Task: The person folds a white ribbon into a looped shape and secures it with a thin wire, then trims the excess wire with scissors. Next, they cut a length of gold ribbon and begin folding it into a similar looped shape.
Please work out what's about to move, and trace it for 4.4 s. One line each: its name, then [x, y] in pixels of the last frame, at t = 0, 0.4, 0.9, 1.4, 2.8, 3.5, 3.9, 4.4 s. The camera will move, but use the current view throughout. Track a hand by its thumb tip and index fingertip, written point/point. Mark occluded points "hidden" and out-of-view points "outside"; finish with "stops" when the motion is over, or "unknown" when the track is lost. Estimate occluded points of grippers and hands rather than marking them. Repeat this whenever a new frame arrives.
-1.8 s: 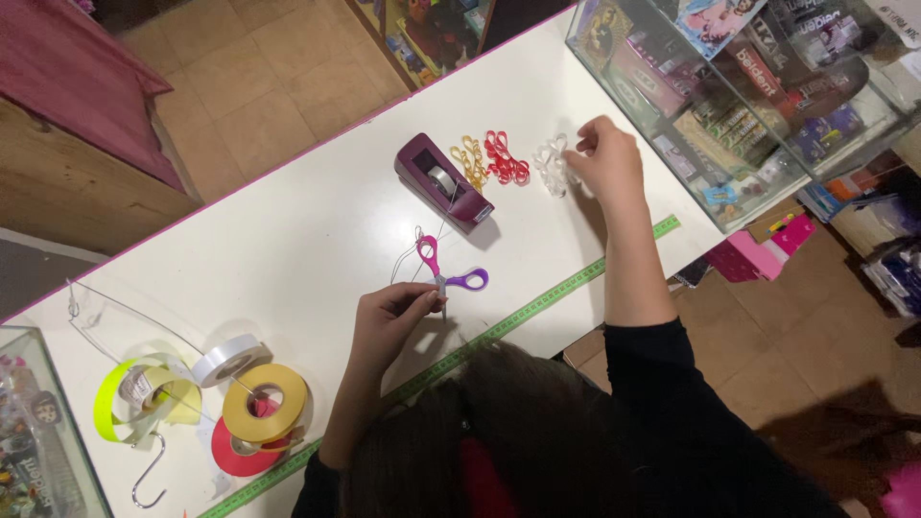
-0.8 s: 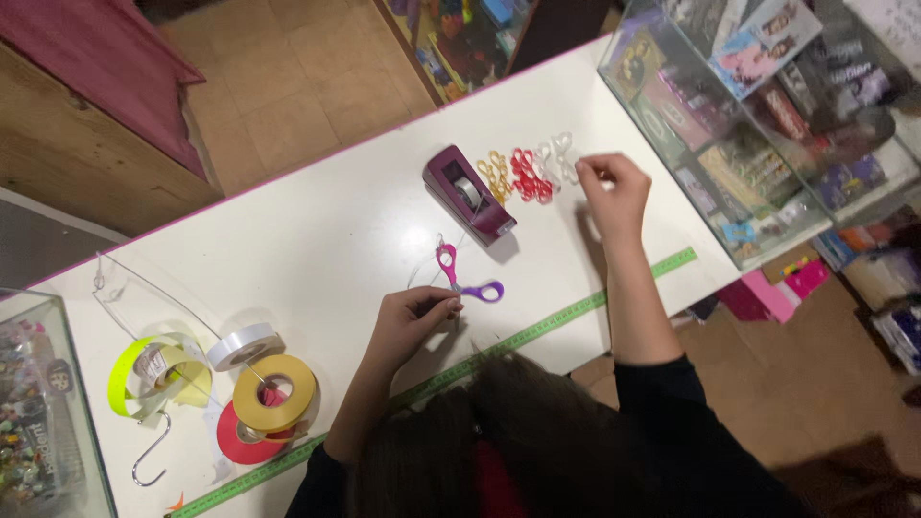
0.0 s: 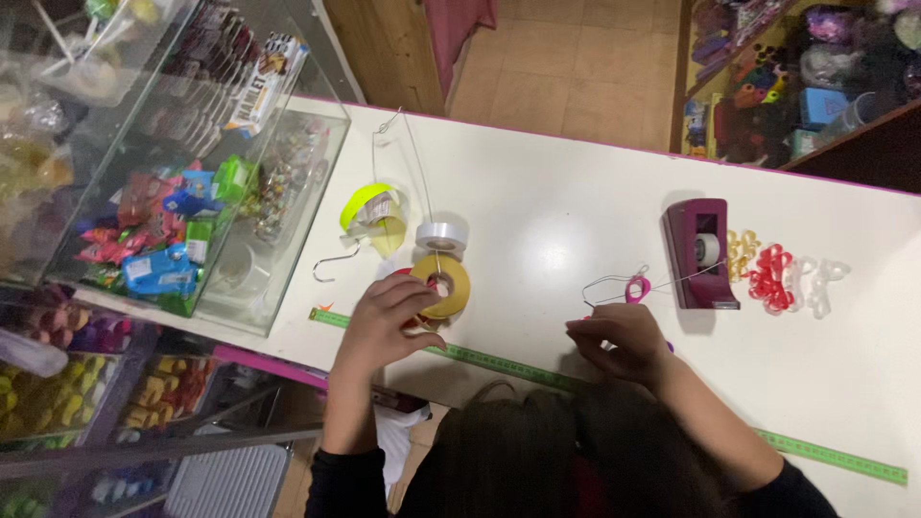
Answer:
gold ribbon roll: [439, 285] [435, 273] [489, 282] [508, 271] [519, 267] [483, 261] [467, 270] [483, 272]
length of gold ribbon: hidden hidden hidden hidden [605, 269] [685, 294] [669, 311] [671, 346]
white ribbon roll: [442, 236] [442, 236] [435, 222] [440, 221] [478, 198] [478, 211] [474, 223] [483, 219]
red ribbon roll: [404, 288] [404, 288] [439, 301] [474, 314] [521, 303] [492, 314] [479, 321] [481, 320]
wire ribbon hanger: [407, 194] [407, 194] [403, 206] [412, 208] [434, 205] [430, 215] [436, 218] [442, 215]
left hand: [446, 334]/[435, 298] [435, 299]/[443, 288] [490, 296]/[492, 261] [527, 303]/[527, 248] [535, 279]/[545, 258] [507, 279]/[513, 264] [492, 289]/[499, 267] [514, 275]/[509, 275]
right hand: [575, 334]/[573, 328] [528, 313]/[522, 314] [503, 298]/[499, 268] [523, 271]/[530, 254] [684, 267]/[706, 256] [917, 339]/outside outside [833, 312]/[832, 316]

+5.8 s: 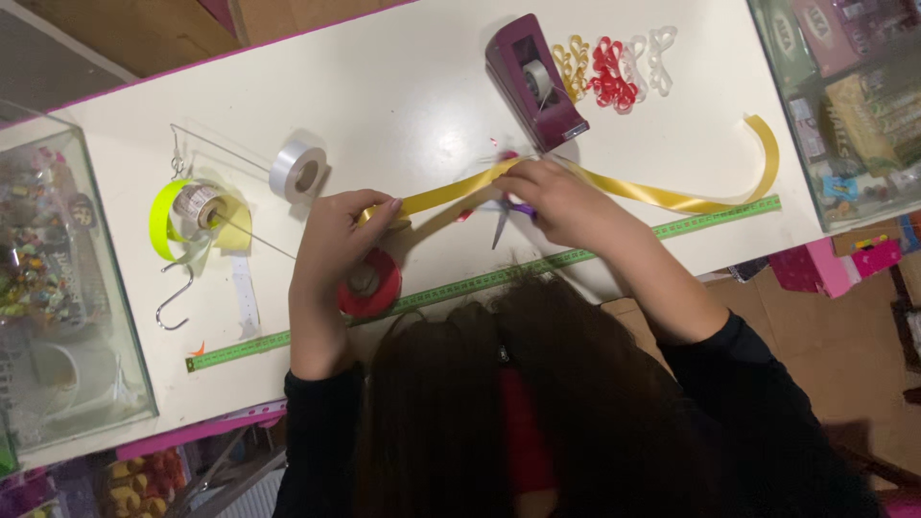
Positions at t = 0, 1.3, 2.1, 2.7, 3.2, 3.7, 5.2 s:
gold ribbon roll: [377, 219] [379, 210] [387, 210] [363, 214] [296, 222] [296, 210] [280, 227]
length of gold ribbon: [576, 173] [576, 197] [580, 201] [637, 226] [637, 226] [637, 226] [528, 274]
pink and purple scissors: [509, 206] [426, 221] [411, 241] [455, 210] [528, 198] [442, 237] [449, 242]
white ribbon roll: [298, 168] [296, 166] [299, 166] [290, 176] [231, 181] stops
red ribbon roll: [366, 282] [370, 283] [376, 282] [368, 283] [342, 301] [344, 294] [333, 300]
wire ribbon hanger: [252, 199] [252, 200] [255, 199] [244, 204] [210, 212] stops
left hand: [399, 201]/[401, 210] [350, 183]/[370, 168] [367, 197]/[357, 160] [377, 193]/[341, 164] [322, 225]/[294, 205] [321, 210]/[287, 199] [439, 120]/[449, 125]
right hand: [541, 216]/[495, 185] [421, 239]/[417, 246] [414, 253]/[405, 261] [442, 219]/[434, 217] [536, 228]/[528, 211] [460, 242]/[466, 238] [481, 64]/[447, 76]

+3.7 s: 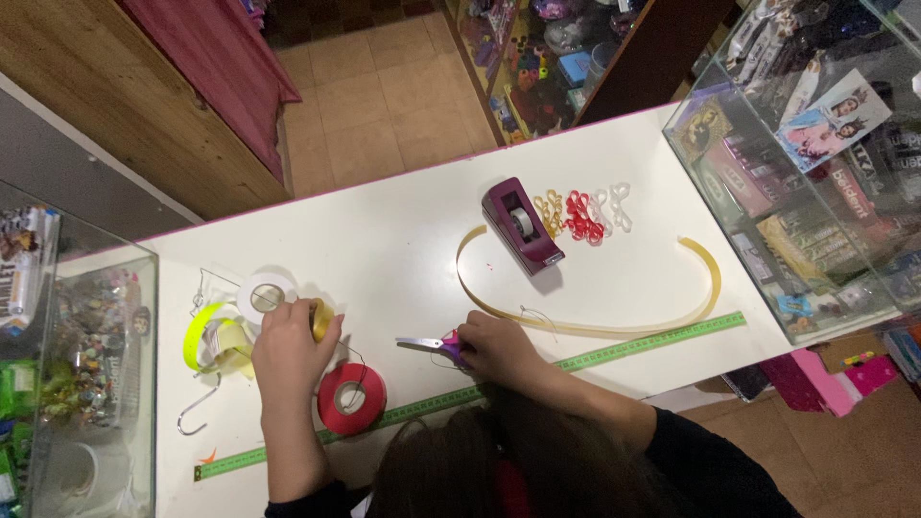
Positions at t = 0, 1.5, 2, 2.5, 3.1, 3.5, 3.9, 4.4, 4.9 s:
gold ribbon roll: [318, 319] [303, 334] stops
length of gold ribbon: [590, 329] [510, 368] [505, 360] [490, 373] stops
left hand: [340, 319]/[312, 311] [441, 247]/[448, 251] [437, 254]/[442, 250] [469, 272]/[472, 254] [444, 250]/[456, 257] [445, 257]/[452, 258] [446, 252]/[455, 252] [456, 265]/[463, 253] [462, 268]/[472, 256]
right hand: [460, 350]/[465, 346] [474, 209]/[449, 217] [471, 235]/[465, 225] [480, 226]/[492, 215] [458, 263]/[472, 254] [460, 252]/[461, 257] [465, 259]/[463, 252] [463, 243]/[462, 240] [464, 245]/[466, 243]

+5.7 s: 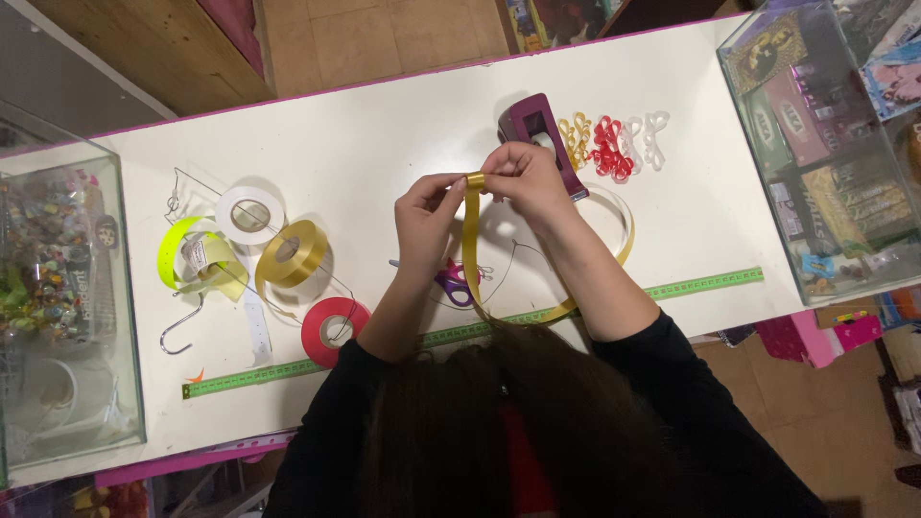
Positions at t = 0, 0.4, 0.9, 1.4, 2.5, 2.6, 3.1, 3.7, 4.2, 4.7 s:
length of gold ribbon: [489, 318] [485, 315] [487, 307] [494, 212] [463, 178] [461, 177] [461, 183] [470, 192] [457, 192] [455, 192]
left hand: [463, 183]/[466, 176] [463, 185]/[462, 176] [445, 178]/[448, 172] [466, 188]/[466, 181] [453, 188]/[452, 178] [458, 187]/[454, 176] [457, 186]/[453, 178] [467, 197]/[467, 192] [448, 187]/[448, 179] [447, 185]/[442, 172]
right hand: [479, 183]/[482, 171] [473, 187]/[479, 172] [470, 178]/[464, 174] [476, 170]/[477, 152] [467, 183]/[473, 168] [469, 181]/[471, 167] [473, 179]/[482, 161] [483, 159]/[481, 137] [460, 182]/[465, 167] [464, 184]/[466, 159]

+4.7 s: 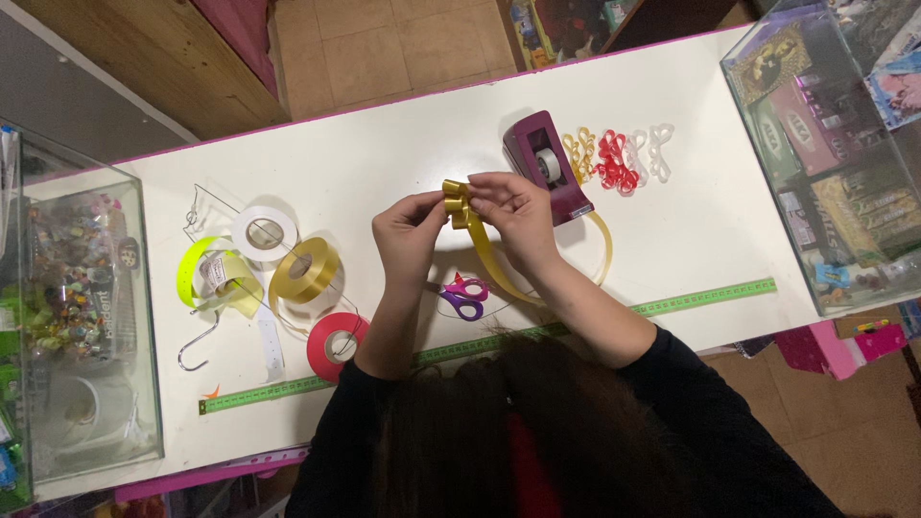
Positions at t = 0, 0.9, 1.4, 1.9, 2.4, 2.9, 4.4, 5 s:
right hand: [470, 201]/[471, 177] [471, 198]/[480, 181] [477, 195]/[487, 182] [466, 197]/[452, 198] [469, 201]/[463, 197] [470, 199]/[473, 175] [473, 196]/[481, 184] [471, 192]/[484, 182]

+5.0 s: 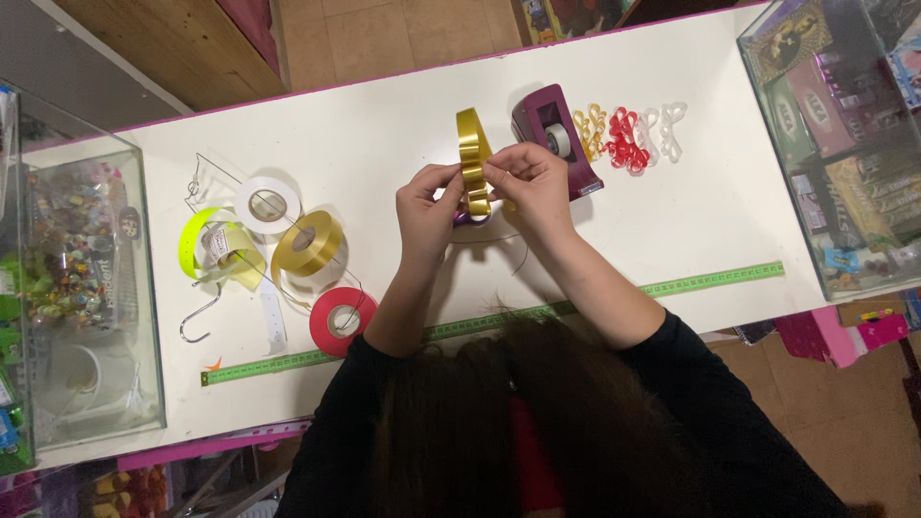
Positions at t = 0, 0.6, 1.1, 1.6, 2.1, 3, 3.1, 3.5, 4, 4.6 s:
length of gold ribbon: [473, 176] [501, 200] [475, 180] [468, 178] [457, 177] [470, 177] [468, 177] [464, 178] [469, 181] [483, 191]
left hand: [466, 172]/[467, 164] [502, 200]/[504, 193] [469, 176]/[467, 168] [461, 178]/[459, 167] [451, 167]/[452, 153] [463, 174]/[464, 166] [458, 173]/[458, 164] [456, 172]/[453, 161] [468, 177]/[459, 162] [487, 191]/[481, 175]
right hand: [480, 167]/[493, 157] [501, 146]/[500, 143] [483, 165]/[489, 153] [471, 174]/[476, 156] [477, 167]/[485, 164] [477, 169]/[491, 156] [476, 171]/[487, 156] [472, 175]/[477, 156] [494, 153]/[498, 126] [501, 154]/[500, 147]

